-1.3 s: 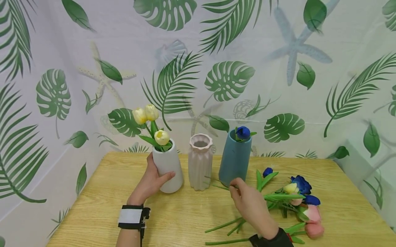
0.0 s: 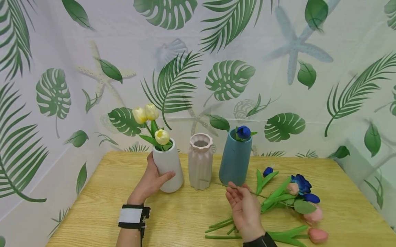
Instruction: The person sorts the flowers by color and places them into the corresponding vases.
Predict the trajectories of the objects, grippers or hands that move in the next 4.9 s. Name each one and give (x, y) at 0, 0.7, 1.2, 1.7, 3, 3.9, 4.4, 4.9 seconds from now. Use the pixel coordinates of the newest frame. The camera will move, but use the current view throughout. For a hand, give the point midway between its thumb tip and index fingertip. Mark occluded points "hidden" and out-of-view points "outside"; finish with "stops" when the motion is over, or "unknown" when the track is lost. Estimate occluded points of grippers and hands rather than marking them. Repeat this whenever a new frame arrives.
pink rose: (280, 202) (272, 204) (255, 193) (252, 185) (270, 210) (188, 120) (181, 121) (181, 121)
left hand: (173, 157) (173, 158) (176, 181) (195, 178) (203, 161) stops
right hand: (244, 179) (247, 181) (239, 178) (242, 177) (235, 169) (211, 140) (213, 159) (216, 175)

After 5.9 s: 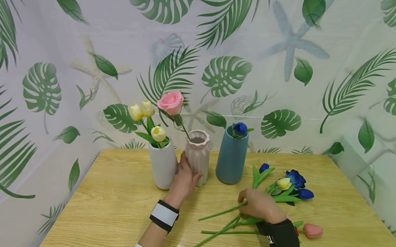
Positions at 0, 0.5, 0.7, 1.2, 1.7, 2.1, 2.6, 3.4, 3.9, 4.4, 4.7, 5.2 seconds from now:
yellow tulip: (268, 192) (266, 192) (267, 192) (254, 174) (255, 175) (244, 177) (244, 175) (249, 178) (238, 178) (203, 136) (163, 123) (156, 138)
left hand: (199, 159) (199, 159) (199, 159) (199, 159) (199, 159) (199, 159) (199, 159) (198, 160) (166, 163) unknown
right hand: (241, 200) (241, 203) (240, 200) (238, 172) (246, 165) (235, 169) (234, 170) (225, 163) (212, 158) (189, 133) (175, 134) (177, 146)

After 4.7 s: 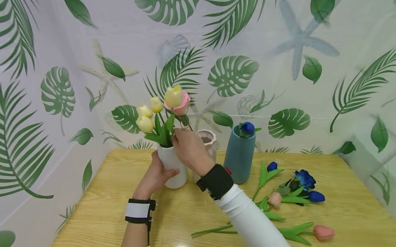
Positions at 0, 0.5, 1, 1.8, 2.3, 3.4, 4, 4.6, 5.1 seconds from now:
yellow tulip: (170, 123) (163, 138) stops
pale pink tulip: (262, 209) (262, 209) (262, 209) (262, 209) (259, 215) (259, 199) (255, 201) (252, 195) (230, 184)
left hand: (178, 156) (178, 155) (178, 156) (178, 156) (178, 156) (178, 156) (176, 161) (199, 172) (206, 156)
right hand: (182, 134) (184, 146) (187, 159) (211, 212) (220, 219) (228, 168) (232, 177) (230, 177) (223, 179)

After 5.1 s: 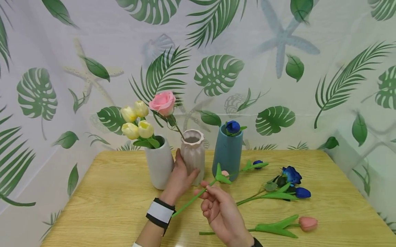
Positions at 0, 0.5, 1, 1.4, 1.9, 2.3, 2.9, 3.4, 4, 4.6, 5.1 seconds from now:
pale pink tulip: (213, 183) (215, 177) (258, 186) (246, 214) (201, 125) (190, 126) stops
blue tulip: (245, 169) (245, 169) (245, 169) (245, 169) (245, 169) (245, 169) (245, 169) (238, 178) (244, 169) (246, 167) (249, 169)
left hand: (196, 155) (196, 156) (196, 156) (196, 156) (196, 157) (195, 156) (195, 157) (195, 157) (196, 157) (196, 157) (201, 180)
right hand: (210, 178) (206, 182) (221, 176) (223, 169) (208, 134) (210, 154) (223, 181) (227, 191) (234, 162) (241, 163) (244, 162)

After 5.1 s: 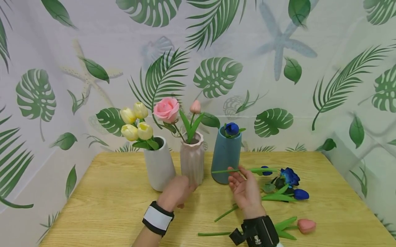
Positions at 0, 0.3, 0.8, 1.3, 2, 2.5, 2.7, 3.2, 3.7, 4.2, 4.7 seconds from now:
blue tulip: (247, 170) (255, 167) (271, 170) (312, 173) (243, 113) (230, 124) stops
left hand: (200, 181) (216, 176) (225, 152) (227, 152) (226, 152) (226, 152) (223, 154) (223, 163) stops
right hand: (242, 163) (246, 160) (261, 155) (291, 149) (245, 132) (242, 136) (240, 146) (239, 168) (244, 196) (243, 197) (241, 187)

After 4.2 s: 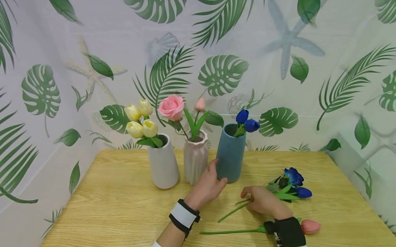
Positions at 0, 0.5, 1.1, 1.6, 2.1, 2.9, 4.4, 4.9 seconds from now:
blue rose: (276, 186) (282, 188) (288, 182) (283, 176) (294, 166) hidden (246, 124) (246, 124)
blue tulip: (280, 196) (280, 196) (280, 196) (280, 196) (280, 196) (280, 196) (280, 196) (267, 204)
left hand: (225, 164) (224, 164) (224, 165) (226, 160) (230, 150) (230, 151) (225, 157) (225, 159)
right hand: (246, 196) (244, 187) (259, 166) (263, 167) (267, 160) unknown

